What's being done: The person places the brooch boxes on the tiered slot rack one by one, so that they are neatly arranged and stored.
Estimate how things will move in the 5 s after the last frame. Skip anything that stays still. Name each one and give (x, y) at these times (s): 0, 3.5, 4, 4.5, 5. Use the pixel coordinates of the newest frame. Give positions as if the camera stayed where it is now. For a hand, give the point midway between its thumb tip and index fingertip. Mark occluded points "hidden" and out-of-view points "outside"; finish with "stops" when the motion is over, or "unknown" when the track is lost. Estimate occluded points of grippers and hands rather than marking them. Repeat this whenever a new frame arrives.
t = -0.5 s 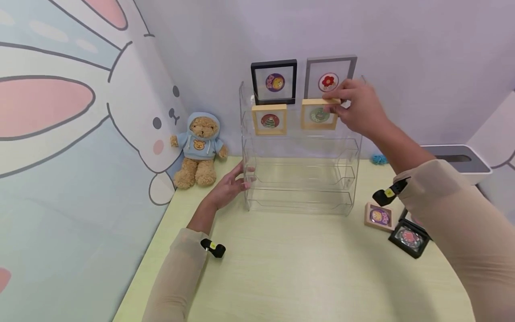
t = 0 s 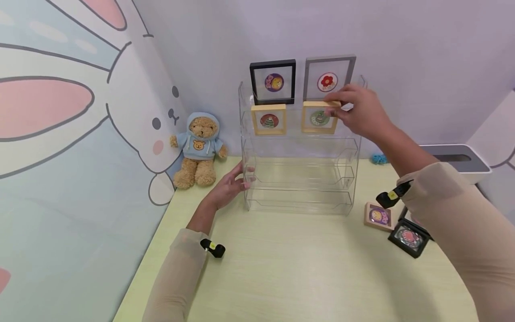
wooden frame box with cream brooch: hidden hidden hidden (470, 187) (425, 152)

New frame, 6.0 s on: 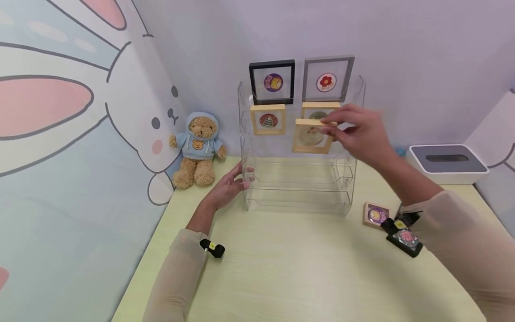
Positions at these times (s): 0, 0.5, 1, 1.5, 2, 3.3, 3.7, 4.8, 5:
wooden frame box with cream brooch: (313, 136) (284, 140) (273, 148) (268, 149) stops
right hand: (325, 125) (289, 131) (277, 140) (272, 141) (275, 138) (429, 166) (446, 194) (437, 210) (440, 208)

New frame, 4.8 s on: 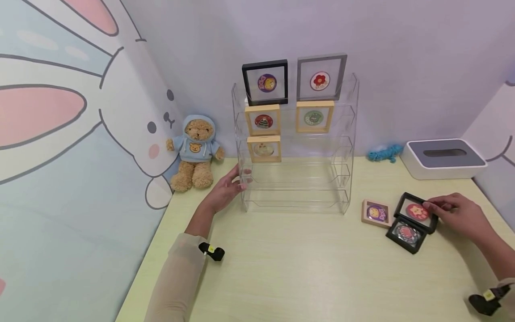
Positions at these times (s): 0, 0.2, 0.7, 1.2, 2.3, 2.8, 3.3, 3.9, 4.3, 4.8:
black frame box with red and yellow brooch: (417, 212) (418, 211) (419, 207) (418, 200) (397, 161) (357, 142) (321, 144) (313, 142) (312, 147) (313, 148)
right hand: (436, 206) (439, 204) (439, 201) (438, 196) (425, 153) (379, 133) (334, 135) (324, 134) (324, 138) (333, 136)

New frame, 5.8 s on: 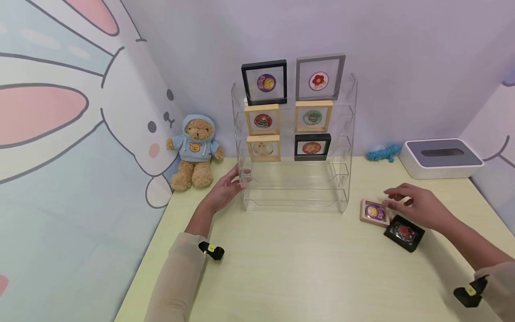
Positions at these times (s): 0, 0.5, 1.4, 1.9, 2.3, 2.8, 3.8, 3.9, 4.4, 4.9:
small wooden box with purple brooch: (374, 213) (374, 212) (377, 207) (380, 203) (380, 188) (371, 173) (294, 170) (291, 170) (277, 177) (266, 177)
right hand: (390, 201) (384, 207) (388, 200) (391, 196) (396, 183) (388, 169) (299, 168) (294, 168) (279, 175) (268, 175)

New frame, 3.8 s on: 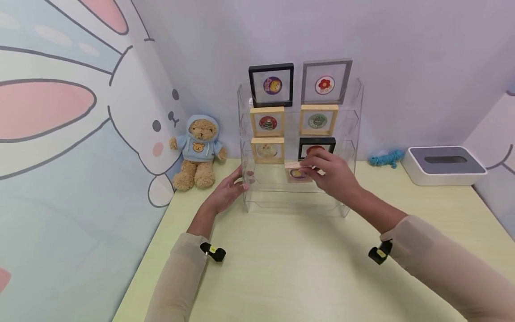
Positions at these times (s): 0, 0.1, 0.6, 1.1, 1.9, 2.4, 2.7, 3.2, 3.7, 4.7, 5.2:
small wooden box with purple brooch: (299, 173) (295, 172) (281, 179) (270, 179) stops
right hand: (303, 170) (299, 171) (282, 177) (272, 177) (271, 175) (271, 177) (270, 178) (301, 182) (388, 194) (421, 234) (422, 233)

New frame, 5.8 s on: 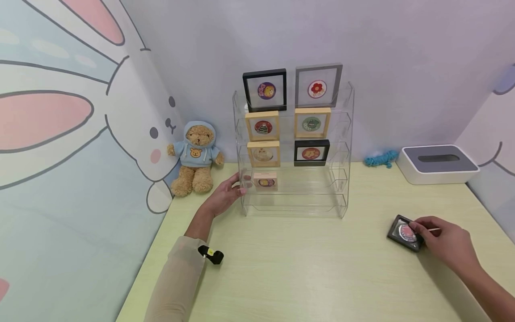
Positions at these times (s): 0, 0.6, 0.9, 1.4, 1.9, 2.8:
small black box with red brooch: (406, 233) (403, 220) (399, 211) (380, 190) (336, 176) (308, 180)
right hand: (420, 226) (419, 216) (416, 206) (395, 186) (347, 172) (314, 177)

